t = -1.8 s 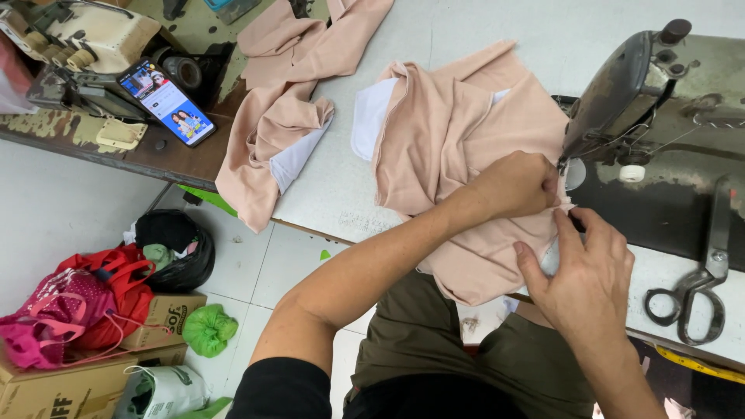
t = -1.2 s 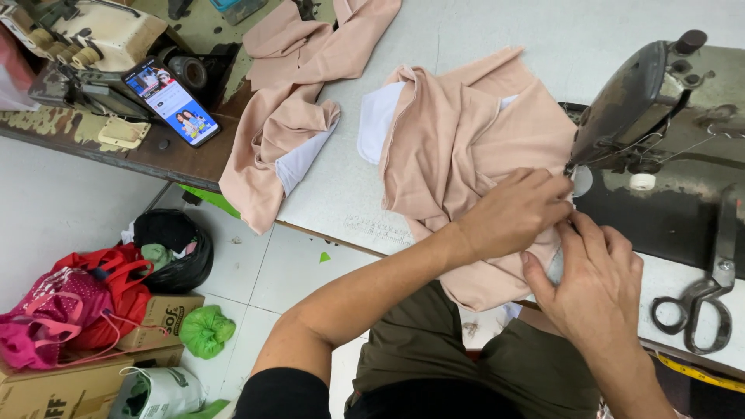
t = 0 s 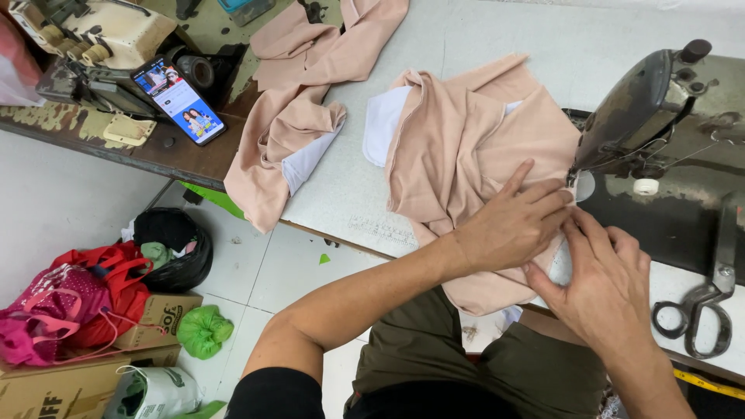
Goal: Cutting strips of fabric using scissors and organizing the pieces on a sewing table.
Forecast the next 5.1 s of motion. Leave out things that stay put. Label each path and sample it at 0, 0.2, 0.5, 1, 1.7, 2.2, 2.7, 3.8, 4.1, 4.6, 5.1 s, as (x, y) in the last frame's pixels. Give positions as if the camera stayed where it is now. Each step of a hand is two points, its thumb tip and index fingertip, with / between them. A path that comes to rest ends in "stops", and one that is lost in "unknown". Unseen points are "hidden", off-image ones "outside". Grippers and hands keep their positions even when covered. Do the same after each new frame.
pink garment piece with white pocket: (477, 161) (479, 163) (459, 168) (452, 155) (452, 147) (455, 135) (422, 141) (379, 155) (380, 157) (385, 156) (381, 211)
large metal scissors: (717, 285) (717, 285) (717, 285) (717, 285) (717, 285) (717, 285) (717, 285) (529, 267) (546, 251) (674, 304) (724, 293)
left hand: (553, 229)/(563, 216) (553, 242)/(571, 213) (558, 251)/(575, 215) (557, 228)/(570, 195) (559, 214)/(573, 183) (572, 156)/(580, 153) (535, 165)/(551, 141) (479, 183)/(481, 176) (480, 186)/(482, 178) (478, 177)/(476, 175) (223, 196)/(226, 183)
right hand: (530, 270)/(565, 220) (531, 267)/(564, 219) (548, 259)/(576, 218) (599, 169)/(628, 198) (609, 184)/(630, 210) unknown

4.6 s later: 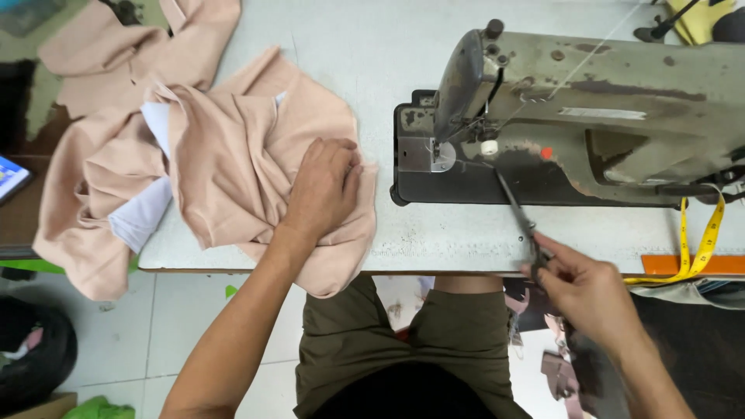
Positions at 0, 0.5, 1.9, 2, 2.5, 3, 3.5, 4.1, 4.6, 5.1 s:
pink garment piece with white pocket: (258, 165) (258, 222) (436, 329) (428, 324) (474, 353) (382, 316) stops
pink garment piece with white pocket: (105, 163) (105, 163) outside outside hidden hidden hidden hidden hidden hidden
large metal scissors: (530, 230) (559, 217) stops
long pink fabric panel: (82, 47) (82, 47) (82, 47) (82, 47) (82, 47) (99, 43) outside (148, 23) (328, 137) (346, 192)
left hand: (355, 166)/(353, 165) outside outside outside outside/(309, 390) (134, 71)/(115, 51) outside outside (232, 42)/(179, 20) (314, 178)/(311, 164)
right hand: (537, 271)/(536, 230) (390, 253)/(430, 158) (454, 266)/(438, 273) (435, 253)/(420, 261) (585, 324)/(556, 308) (452, 255)/(444, 256) (423, 229)/(415, 228) (355, 245)/(365, 169) (406, 265)/(406, 260) (439, 303)/(429, 301)

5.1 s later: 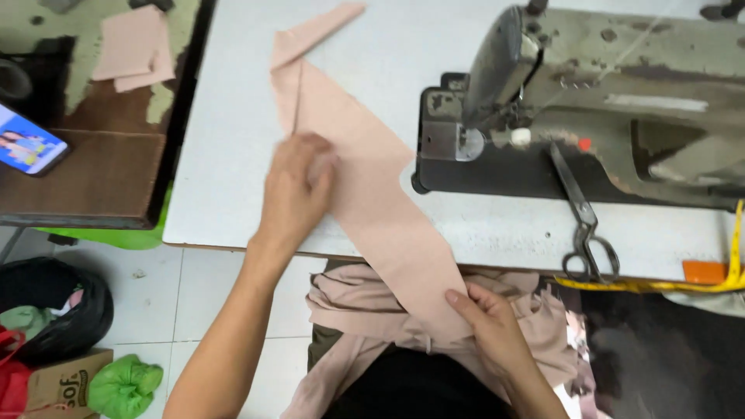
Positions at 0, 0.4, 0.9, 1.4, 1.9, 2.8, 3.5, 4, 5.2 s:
long pink fabric panel: (361, 175) (377, 185) (381, 186) (360, 194) (364, 192) (367, 112) (411, 123) (433, 123) (411, 137)
left hand: (329, 158)/(326, 144) (443, 275)/(432, 282) (350, 248)/(360, 258) (350, 226)/(327, 192) (287, 188)/(285, 190) (410, 85)/(402, 56) (464, 204)/(442, 149) (491, 174)/(486, 109) unknown
right hand: (450, 293)/(440, 290) (442, 301)/(457, 314) (468, 260)/(463, 269) (425, 321)/(423, 328) (393, 239)/(398, 199) (409, 256)/(410, 227) (481, 155)/(493, 135) (504, 153)/(517, 147) outside

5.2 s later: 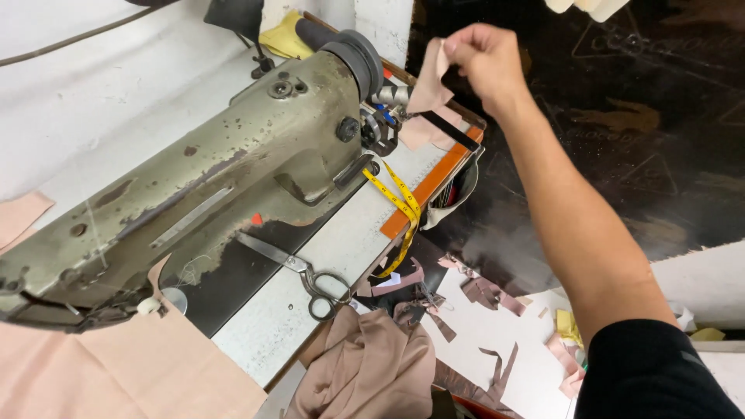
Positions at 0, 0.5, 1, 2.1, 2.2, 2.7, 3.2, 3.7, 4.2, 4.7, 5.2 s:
long pink fabric panel: (105, 367) (105, 367) (105, 367) (105, 367) (105, 367) (105, 367) (105, 367) (99, 371) (145, 348) (121, 361) (115, 366)
small pink fabric strip: (431, 79) (374, 132) (314, 363) (294, 290) (294, 289) (332, 266) (324, 270) stops
small pink fabric strip: hidden hidden hidden hidden hidden (259, 381) (286, 403) outside outside (288, 246) (286, 246)
right hand: (446, 46)/(446, 52) (387, 83)/(391, 90) (307, 337)/(299, 326) (294, 304)/(296, 320) (296, 300)/(295, 314) (322, 245)/(311, 220) (259, 403)/(265, 404) outside outside (265, 253)/(254, 218) (203, 408)/(217, 403)

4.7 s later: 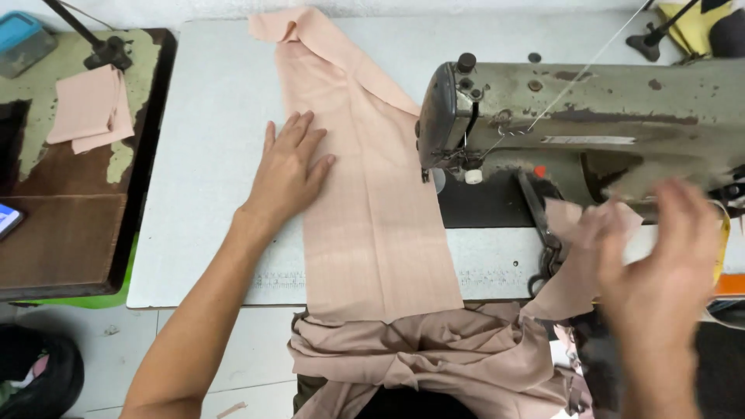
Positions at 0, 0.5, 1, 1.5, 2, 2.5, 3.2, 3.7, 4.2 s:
long pink fabric panel: (370, 186) (363, 185) (340, 202) (329, 172) (333, 177) (335, 225) (237, 212) (343, 177) (312, 198)
small pink fabric strip: (576, 279) (576, 279) (576, 279) (576, 279) (576, 279) (576, 279) (576, 279) (616, 239) (661, 259)
small pink fabric strip: (579, 221) (576, 219) (576, 219) (576, 219) (576, 219) (576, 219) (576, 219) (583, 207) (703, 230)
left hand: (332, 157)/(325, 133) (301, 56)/(304, 50) (291, 64)/(281, 67) (243, 36)/(245, 28) (299, 52)/(301, 41) (286, 100)/(294, 99) (135, 105)/(134, 94) (357, 114)/(340, 79) (340, 143)/(323, 106)
right hand: (606, 219)/(643, 185) (423, 275)/(434, 281) (429, 302)/(437, 273) (389, 337)/(364, 305) (425, 312)/(418, 333) (428, 319)/(417, 319) (407, 361)/(401, 350) (578, 255)/(588, 228) (713, 234)/(717, 239)

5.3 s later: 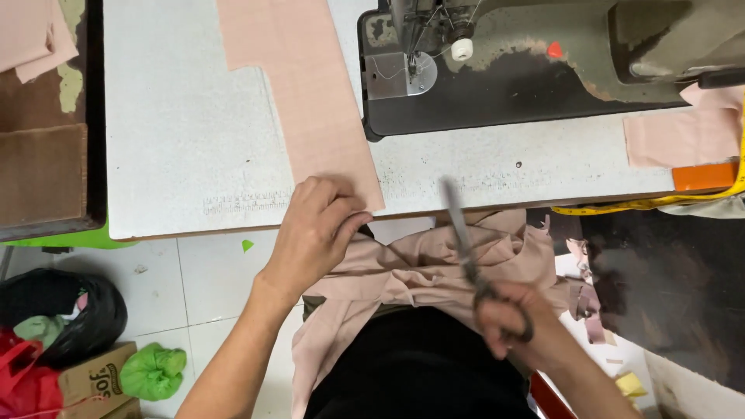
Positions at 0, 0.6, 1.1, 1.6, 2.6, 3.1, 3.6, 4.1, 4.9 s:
large metal scissors: (474, 274) (419, 287) (401, 259) (399, 250) (398, 230) (400, 223) stops
long pink fabric panel: (305, 76) (308, 87) (310, 82) (301, 85) (313, 84) (313, 104) (317, 100) (320, 111) (323, 119)
left hand: (368, 211)/(360, 204) (358, 200)/(362, 194) (366, 200)/(366, 194) (366, 179)/(348, 132) (361, 157)/(344, 114) (373, 200)/(357, 152) (368, 176)/(350, 129) (379, 217)/(360, 165) (375, 197)/(356, 149)
right hand: (483, 308)/(487, 321) (454, 325)/(436, 337) (443, 294)/(404, 310) (429, 274)/(424, 304) (418, 246)/(404, 280) (432, 240)/(403, 278) (431, 240)/(401, 277) (429, 236)/(400, 275) (423, 237)/(404, 273)

